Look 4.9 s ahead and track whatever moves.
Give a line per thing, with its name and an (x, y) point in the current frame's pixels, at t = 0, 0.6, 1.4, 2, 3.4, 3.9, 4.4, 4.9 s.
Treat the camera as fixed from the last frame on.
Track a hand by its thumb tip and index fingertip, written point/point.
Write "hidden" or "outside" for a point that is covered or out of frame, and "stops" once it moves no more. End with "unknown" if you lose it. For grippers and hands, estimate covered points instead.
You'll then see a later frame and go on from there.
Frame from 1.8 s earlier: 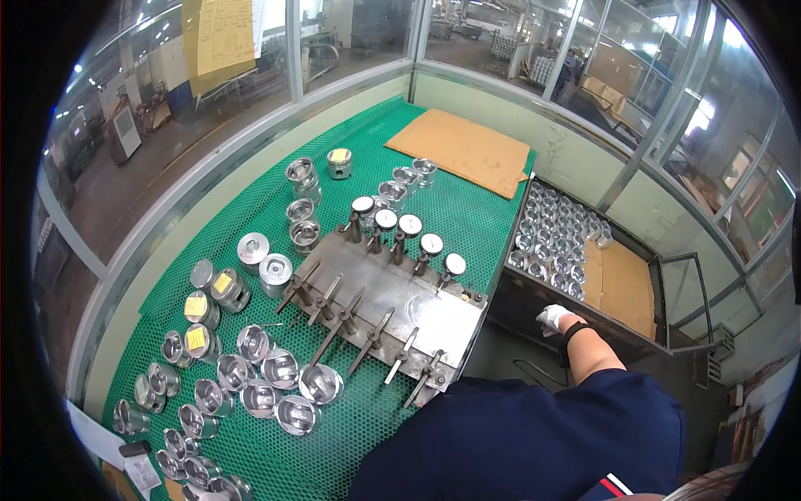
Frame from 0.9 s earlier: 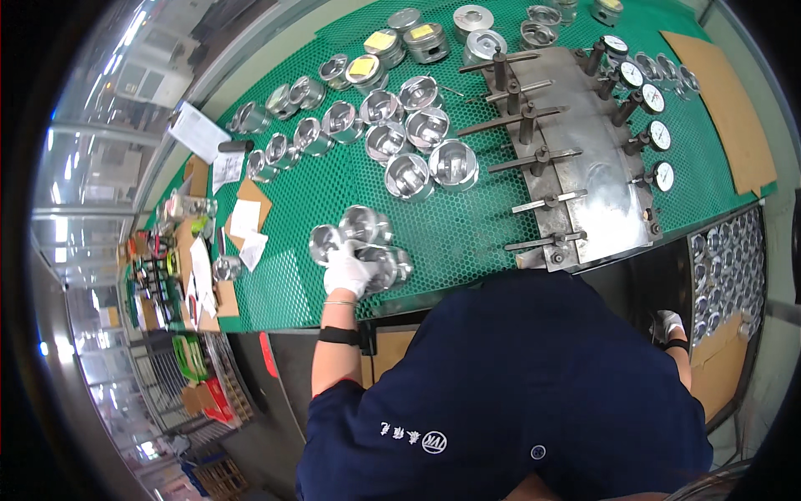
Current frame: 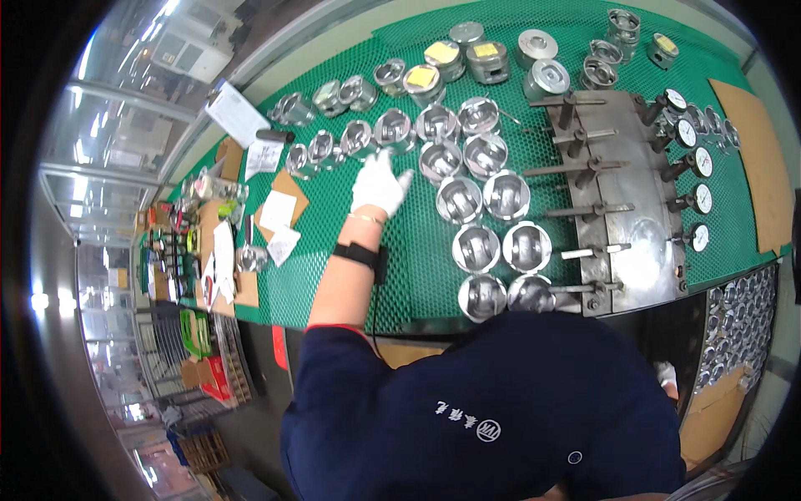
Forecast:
shiny aluminium piston: (394, 130) (392, 150) (327, 184) (399, 278) (675, 288) (661, 261) (665, 243) (667, 243)
shiny aluminium piston: (358, 139) (344, 153) (345, 222) (348, 275) (440, 318) stops
shiny aluminium piston: (324, 149) (324, 149) (317, 150) (391, 230) (438, 270) stops
shiny aluminium piston: (299, 159) (299, 159) (285, 160) (348, 236) (387, 266) stops
left hand: (406, 171)/(382, 146) (381, 141)/(377, 137) (323, 179)/(312, 162) (392, 266)/(382, 248) (640, 304)/(647, 249) (645, 275)/(646, 224) (650, 260)/(647, 207) (651, 260)/(648, 206)
right hand: (645, 360)/(645, 361) (648, 401)/(649, 395) (649, 384)/(651, 378) (713, 310)/(713, 303) (651, 298)/(667, 240) (650, 297)/(647, 258) (649, 287)/(648, 246) (649, 288)/(649, 242)

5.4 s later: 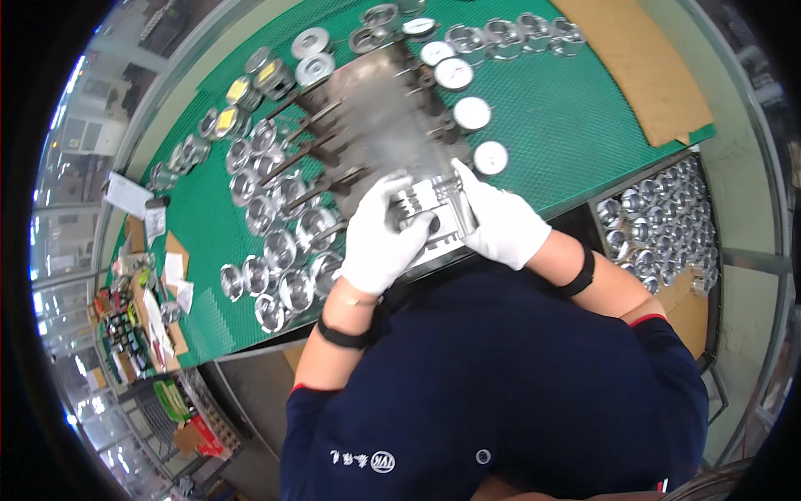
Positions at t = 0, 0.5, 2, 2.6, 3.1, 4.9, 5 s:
shiny aluminium piston: (432, 210) (588, 80) (587, 64) stops
shiny aluminium piston: (328, 273) (328, 273) (439, 206) (431, 184) (427, 179) stops
left hand: (423, 213)/(402, 175) (313, 286)/(294, 268) (402, 254)/(374, 213) (432, 217)/(407, 156) (430, 210)/(401, 147) stops
right hand: (464, 223)/(457, 166) (591, 87)/(585, 88) (441, 246)/(419, 170) (453, 238)/(455, 194) (452, 234)/(456, 187) stops

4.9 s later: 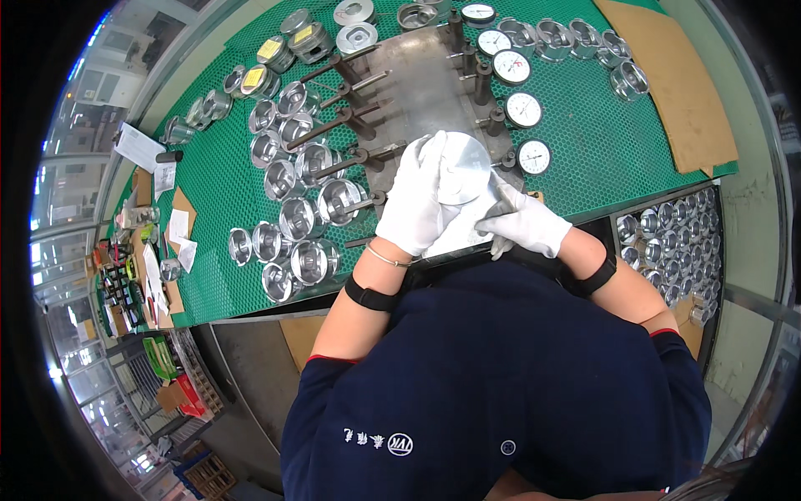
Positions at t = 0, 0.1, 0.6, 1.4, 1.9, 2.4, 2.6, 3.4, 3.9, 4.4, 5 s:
shiny aluminium piston: (459, 169) (458, 168) (604, 118) (601, 71) stops
shiny aluminium piston: (313, 261) (313, 261) (313, 261) (323, 288) (442, 205) (455, 193) (461, 180) (457, 169) (471, 206) (591, 93) (566, 70)
left hand: (467, 201)/(445, 131) (465, 200)/(444, 134) (332, 204)/(300, 178) (303, 262)/(310, 266) (412, 229)/(422, 208) (460, 220)/(440, 160) (463, 209)/(436, 148) (462, 201)/(435, 134) (463, 212)/(447, 172) (306, 253)/(282, 253) (292, 252)/(281, 259)
right hand: (483, 229)/(491, 174) (483, 228)/(491, 176) (614, 122)/(603, 106) (600, 88)/(603, 79) (460, 254)/(453, 144) (482, 219)/(477, 153) (484, 229)/(491, 183) (480, 226)/(491, 175) (496, 213)/(498, 152) (595, 104)/(591, 102) (577, 92)/(576, 89)

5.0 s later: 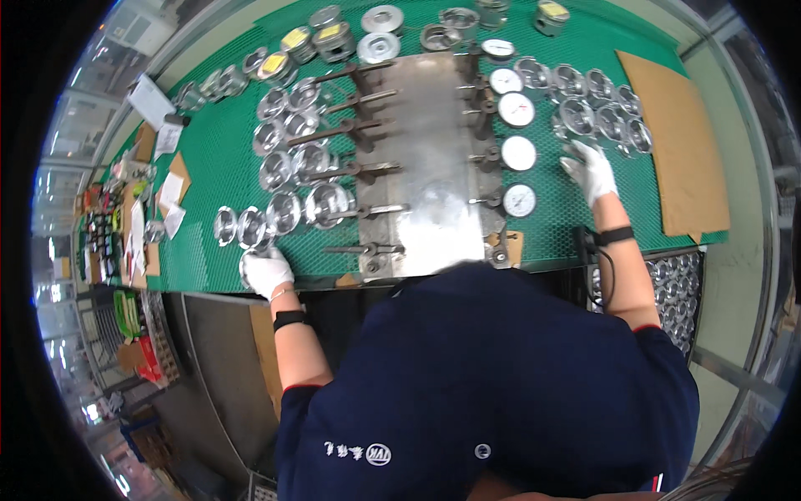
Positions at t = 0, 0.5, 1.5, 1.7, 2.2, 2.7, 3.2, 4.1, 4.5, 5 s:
shiny aluminium piston: (257, 267) (275, 264) (443, 218) (449, 202) (449, 195) (462, 238) (593, 164) (545, 114) stops
shiny aluminium piston: (327, 205) (327, 205) (327, 205) (327, 205) (327, 205) (327, 205) (329, 201) (291, 273) (421, 244) (443, 218)
left hand: (274, 240)/(263, 244) (257, 242)/(271, 244) (439, 243)/(435, 185) (446, 231)/(440, 168) (449, 227)/(438, 160) (450, 244)/(447, 209) (333, 228)/(328, 221) (273, 271)/(285, 266) (390, 242)/(405, 228) (438, 240)/(431, 178)
right hand: (581, 143)/(582, 139) (548, 163)/(547, 139) (460, 251)/(475, 203) (460, 254)/(475, 210) (460, 256)/(477, 208) (479, 246)/(492, 189) (595, 179)/(591, 172) (555, 146)/(554, 119) (437, 286)/(439, 178) (455, 244)/(458, 176)

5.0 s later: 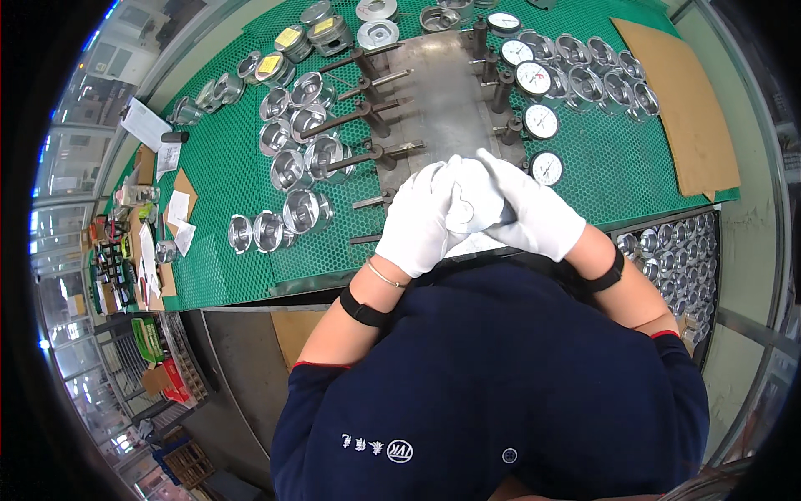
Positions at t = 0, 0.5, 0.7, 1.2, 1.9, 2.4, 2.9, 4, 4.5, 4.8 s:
shiny aluminium piston: (472, 195) (474, 176) (474, 176) (473, 175) (597, 165) (652, 145) (658, 137) stops
shiny aluminium piston: (304, 210) (304, 210) (304, 210) (304, 210) (301, 213) (300, 215) (308, 240) (478, 184) (473, 177) (472, 175)
left hand: (467, 220)/(455, 155) (476, 210)/(461, 135) (477, 209)/(459, 134) (479, 204)/(458, 133) (351, 172)/(341, 151) (309, 241)/(297, 231) (291, 227)/(297, 225) (472, 212)/(466, 147) (468, 204)/(457, 139) (474, 205)/(458, 137)
right hand: (486, 221)/(482, 150) (489, 237)/(500, 185) (490, 234)/(498, 184) (487, 234)/(500, 183) (613, 170)/(602, 151) (653, 149)/(647, 151) (630, 128)/(642, 114) (490, 229)/(493, 192) (488, 241)/(498, 181) (486, 239)/(497, 181)

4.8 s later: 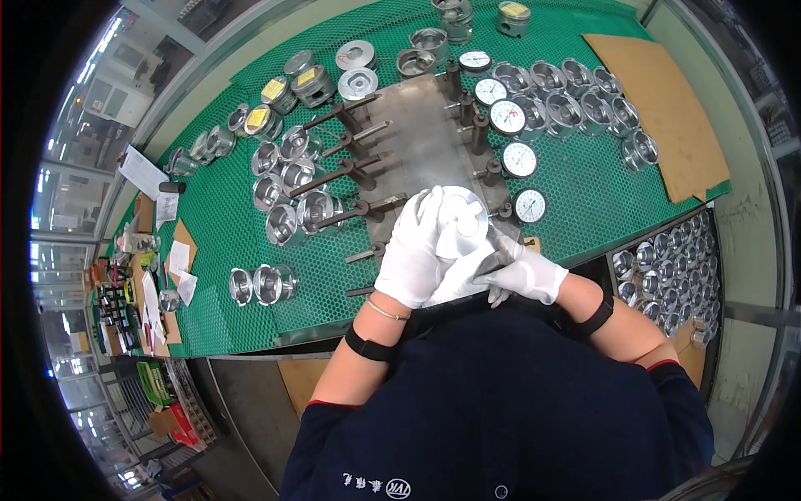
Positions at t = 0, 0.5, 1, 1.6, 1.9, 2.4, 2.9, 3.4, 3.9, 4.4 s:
shiny aluminium piston: (458, 220) (457, 220) (560, 214) (600, 163) (612, 158) (619, 159) stops
shiny aluminium piston: (272, 283) (272, 283) (272, 283) (311, 268) (331, 261) (363, 249) (415, 252) (458, 228) (458, 216) (458, 215)
left hand: (462, 249)/(440, 186) (459, 247)/(438, 186) (354, 230)/(341, 207) (290, 275)/(277, 275) (288, 267)/(280, 273) (359, 289)/(370, 258) (428, 285)/(419, 219) (466, 261)/(444, 195) (462, 253)/(447, 184) (462, 249)/(445, 183)
right hand: (477, 281)/(485, 221) (475, 281)/(483, 225) (575, 209)/(564, 178) (604, 168)/(596, 165) (606, 166)/(611, 163) (443, 288)/(440, 195) (452, 292)/(443, 214) (477, 286)/(480, 244) (477, 273)/(485, 226) (476, 274)/(486, 225)

